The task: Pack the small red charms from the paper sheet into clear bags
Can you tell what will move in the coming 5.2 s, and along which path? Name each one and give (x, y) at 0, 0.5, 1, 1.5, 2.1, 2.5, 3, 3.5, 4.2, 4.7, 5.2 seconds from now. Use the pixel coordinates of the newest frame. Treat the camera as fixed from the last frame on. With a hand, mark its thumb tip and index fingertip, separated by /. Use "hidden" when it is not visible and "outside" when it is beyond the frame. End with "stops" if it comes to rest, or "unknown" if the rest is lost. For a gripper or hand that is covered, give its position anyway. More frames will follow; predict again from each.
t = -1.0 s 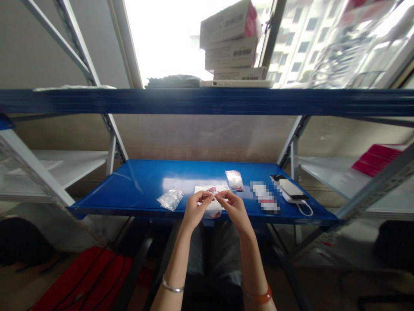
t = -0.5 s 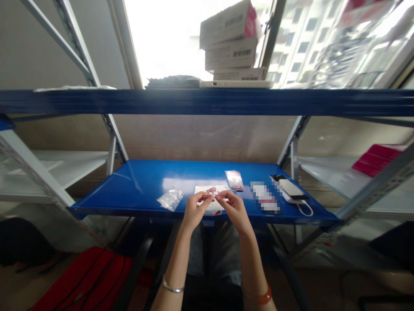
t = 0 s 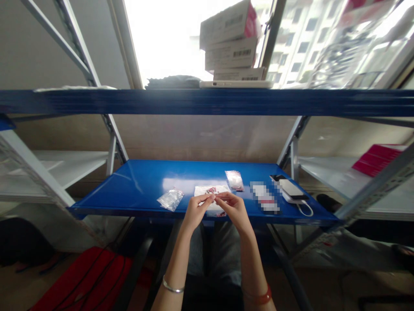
clear zip bag with red charms: (215, 208) (216, 213) (216, 211) (213, 206) (228, 202) (239, 188) (235, 181) stops
left hand: (214, 197)/(218, 197) (216, 198)/(220, 198) (215, 198)/(217, 198) (213, 197)/(214, 198) (211, 202)/(212, 196) (201, 207)/(205, 198) (197, 208)/(204, 202) (196, 208)/(203, 201) (177, 199)/(163, 193) (173, 199)/(169, 195) (169, 197)/(170, 194)
right hand: (216, 199)/(215, 198) (215, 200)/(218, 206) (216, 200)/(226, 209) (213, 208)/(220, 210) (235, 202)/(234, 201) (243, 193)/(242, 187) (241, 187)/(242, 179) (242, 184)/(243, 177) (238, 186)/(238, 186) (239, 187)/(239, 188) (239, 188)/(239, 190)

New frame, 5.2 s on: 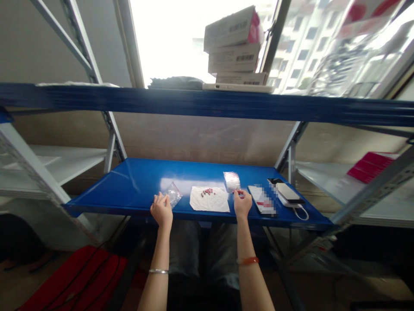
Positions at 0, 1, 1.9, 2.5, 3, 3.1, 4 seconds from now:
clear zip bag: (171, 194) (203, 199) (207, 200) stops
left hand: (166, 197)/(167, 194) (203, 198)/(204, 193) (209, 200)/(214, 194) (208, 198)/(210, 200) (204, 196)/(206, 199) (204, 196)/(206, 199) (207, 198)/(210, 195)
right hand: (237, 190)/(236, 193) (213, 195)/(211, 197) (212, 196)/(210, 200) (210, 197)/(209, 203) (207, 197)/(207, 203) (208, 198)/(208, 203) (210, 197)/(208, 196)

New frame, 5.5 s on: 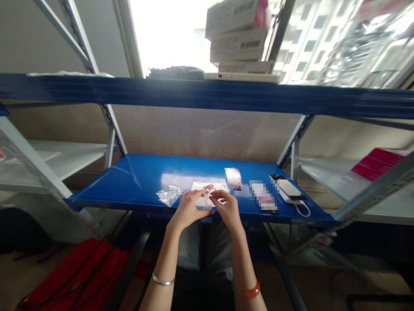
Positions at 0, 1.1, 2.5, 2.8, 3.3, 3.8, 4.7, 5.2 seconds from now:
clear zip bag: (205, 201) (200, 184) stops
left hand: (212, 212)/(210, 193) (207, 186)/(202, 174) stops
right hand: (212, 197)/(210, 195) (216, 187)/(216, 187) (210, 188)/(210, 188) (213, 182)/(213, 183) (212, 180)/(211, 178) (211, 189)/(210, 187) (218, 189)/(216, 187) (206, 176)/(207, 173)

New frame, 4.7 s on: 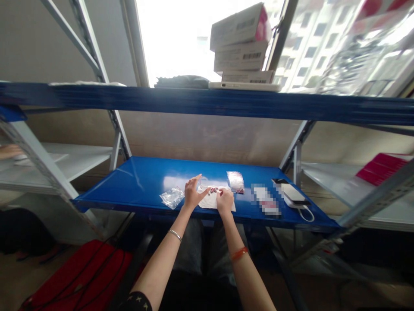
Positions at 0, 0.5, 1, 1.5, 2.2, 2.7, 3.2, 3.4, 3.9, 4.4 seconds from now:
right hand: (221, 193)/(218, 191) (209, 179)/(210, 176) (219, 191)/(220, 189) (216, 191)/(217, 190) (209, 181)/(209, 180) (214, 191)/(213, 191) (214, 191)/(214, 192) (214, 189)/(214, 191) (213, 181)/(211, 180) (209, 193)/(209, 194)

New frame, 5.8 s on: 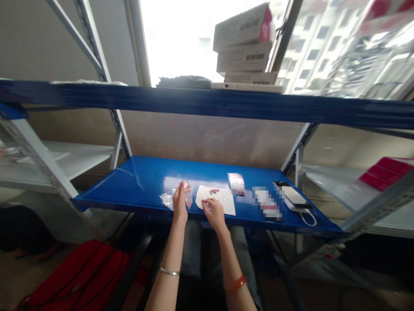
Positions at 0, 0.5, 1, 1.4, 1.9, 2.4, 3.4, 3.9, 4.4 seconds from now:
clear zip bag: (187, 196) (196, 199) (208, 204) (212, 205) (217, 202) (210, 200) (212, 200) (214, 202) (215, 203)
left hand: (182, 182)/(187, 183) (189, 183)/(201, 185) (203, 186)/(211, 191) (218, 200)/(218, 197) (222, 213)/(222, 209) (205, 188)/(205, 190) (211, 192)/(211, 193) (213, 193)/(212, 194) (213, 192)/(218, 192)
right hand: (203, 203)/(201, 202) (207, 196)/(201, 195) (216, 193)/(215, 195) (220, 192)/(218, 193) (226, 192)/(224, 194) (221, 194)/(218, 194) (220, 194)/(219, 197) (220, 194)/(218, 196) (219, 195)/(217, 193)

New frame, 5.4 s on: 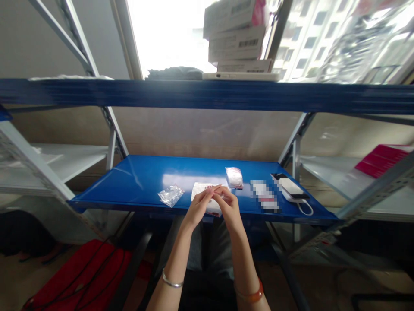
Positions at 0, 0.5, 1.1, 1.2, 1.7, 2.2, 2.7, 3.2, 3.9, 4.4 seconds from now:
clear zip bag: (213, 203) (213, 201) (211, 203) (211, 204) (213, 203) (219, 197) (239, 185) (236, 178) stops
left hand: (214, 190)/(221, 187) (213, 189)/(218, 188) (211, 190)/(213, 192) (211, 189)/(213, 191) (210, 187)/(212, 188) (213, 192)/(212, 188) (176, 191)/(177, 187) (168, 198)/(165, 191) (168, 197)/(165, 189) (164, 195)/(162, 190)
right hand: (213, 193)/(212, 197) (214, 193)/(222, 203) (213, 194)/(223, 207) (214, 194)/(225, 206) (215, 199)/(223, 204) (224, 195)/(225, 196) (244, 186)/(243, 181) (242, 183)/(244, 175) (241, 183)/(245, 176) (242, 185)/(244, 181)

